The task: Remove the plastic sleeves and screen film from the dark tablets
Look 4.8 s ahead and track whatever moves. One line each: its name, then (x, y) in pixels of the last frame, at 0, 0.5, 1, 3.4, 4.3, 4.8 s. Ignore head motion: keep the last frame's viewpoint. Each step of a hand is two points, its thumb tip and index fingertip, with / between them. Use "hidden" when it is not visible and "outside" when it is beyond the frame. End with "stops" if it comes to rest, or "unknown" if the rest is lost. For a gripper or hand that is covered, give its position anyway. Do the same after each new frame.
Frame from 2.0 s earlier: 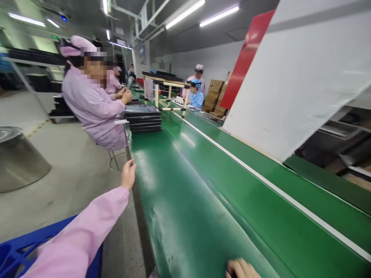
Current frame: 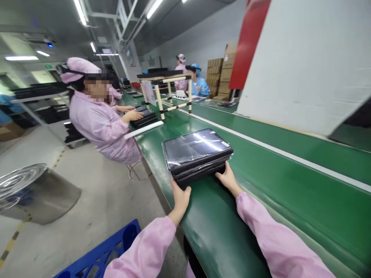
stack of dark tablets in black trays: (198, 161) (282, 240) (296, 248) (269, 214) (287, 237) (287, 237)
dark tablet in plastic sleeve: (196, 148) (352, 273) outside outside outside hidden
left hand: (188, 187)/(175, 173) outside/(242, 262) outside/(226, 260) (243, 159)/(228, 171) (296, 204)/(263, 178) (248, 184)/(228, 168)
right hand: (216, 165)/(218, 160) (298, 216)/(295, 207) (323, 222)/(313, 212) outside/(277, 246) unknown

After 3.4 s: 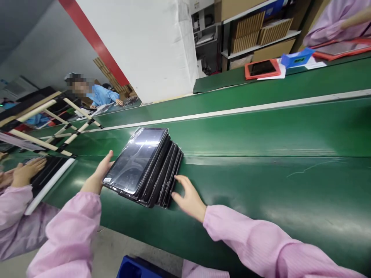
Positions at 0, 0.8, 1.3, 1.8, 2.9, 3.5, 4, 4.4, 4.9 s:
stack of dark tablets in black trays: (148, 171) (154, 178) (154, 178) (154, 178) (154, 178) (155, 176) (166, 184) (215, 191) (215, 188)
dark tablet in plastic sleeve: (135, 160) (146, 163) (215, 179) (200, 184) hidden hidden hidden hidden hidden
dark tablet in plastic sleeve: hidden hidden (145, 170) (156, 173) (187, 179) (200, 185) (215, 188) (284, 192) (282, 196)
dark tablet in plastic sleeve: hidden hidden hidden hidden (150, 172) (152, 172) (165, 182) (214, 187) (214, 185)
clear screen film with label: hidden hidden hidden hidden (150, 172) (152, 172) (165, 182) (214, 188) (214, 186)
left hand: (120, 149)/(131, 160) (138, 161)/(137, 153) (132, 163)/(126, 160) unknown

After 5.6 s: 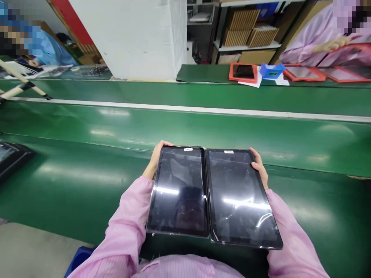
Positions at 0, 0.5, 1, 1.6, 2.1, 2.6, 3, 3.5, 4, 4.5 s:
dark tablet in plastic sleeve: (241, 196) (242, 187) (239, 193) stops
clear screen film with label: (180, 190) (181, 187) (181, 187) (167, 178) (159, 181) (156, 181) (157, 178) (163, 181) (170, 184) (172, 185)
left hand: (163, 140)/(171, 147) (146, 146)/(153, 142) (160, 240)/(164, 221) (140, 209)/(143, 215) (142, 225)/(139, 232) (139, 228)/(135, 233) (141, 225)/(139, 233) unknown
right hand: (250, 160)/(248, 146) (249, 158)/(247, 148) (248, 212)/(243, 185) (236, 212)/(227, 199) (213, 217)/(206, 206) (210, 220)/(206, 211) (210, 222)/(205, 208) (212, 222)/(208, 203) (210, 218)/(204, 195) (208, 213)/(205, 206)

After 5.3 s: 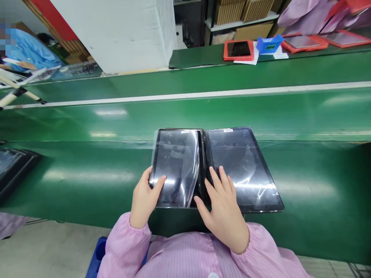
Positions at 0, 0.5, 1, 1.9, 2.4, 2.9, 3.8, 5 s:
dark tablet in plastic sleeve: (177, 168) (173, 163) (182, 154) (193, 157) (192, 150) (198, 158) (188, 147) (187, 148)
clear screen film with label: (174, 168) (166, 164) (172, 155) (182, 158) (183, 148) (186, 158) (179, 148) (180, 148)
left hand: (163, 175)/(155, 166) (153, 178)/(150, 170) (161, 173)/(157, 163) (168, 170)/(163, 158) (172, 174)/(162, 162) (175, 170)/(169, 158) (168, 178)/(158, 163) (169, 176)/(160, 162)
right hand: (199, 194)/(202, 181) (209, 188)/(206, 176) (219, 179)/(211, 173) (235, 187)/(238, 166) (239, 174)/(226, 179) (240, 179)/(225, 174) (240, 198)/(232, 179) (239, 194)/(229, 179)

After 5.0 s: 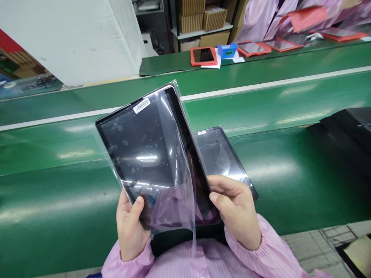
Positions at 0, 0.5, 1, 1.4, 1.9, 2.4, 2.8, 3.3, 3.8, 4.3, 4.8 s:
dark tablet in plastic sleeve: (158, 158) (159, 160) (163, 164) (164, 164) (164, 165) (167, 169) (160, 182) (161, 177) stops
clear screen film with label: (150, 160) (150, 160) (153, 165) (153, 166) (154, 166) (158, 171) (157, 182) (157, 183) (154, 179) (156, 180) (158, 181)
left hand: (142, 192)/(134, 178) (144, 192)/(135, 178) (144, 191)/(138, 180) (145, 190)/(139, 179) (145, 190)/(140, 181) (145, 189)/(139, 175) (143, 189)/(139, 177) (138, 190)/(131, 179) (158, 208)/(157, 214) unknown
right hand: (210, 196)/(196, 185) (209, 194)/(196, 185) (209, 196)/(196, 189) (211, 198)/(196, 192) (205, 188)/(196, 193) (206, 176)/(198, 191) (188, 190)/(185, 173) (190, 199)/(180, 187) (193, 189)/(183, 192) unknown

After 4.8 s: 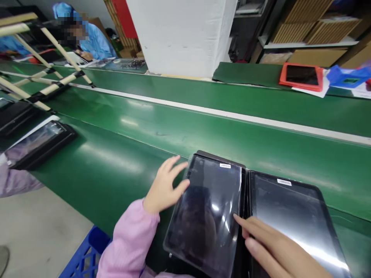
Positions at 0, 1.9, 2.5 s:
clear screen film with label: (206, 214) hidden (232, 232)
left hand: (188, 186)/(189, 167) (180, 167)/(195, 159) (181, 170)/(196, 158)

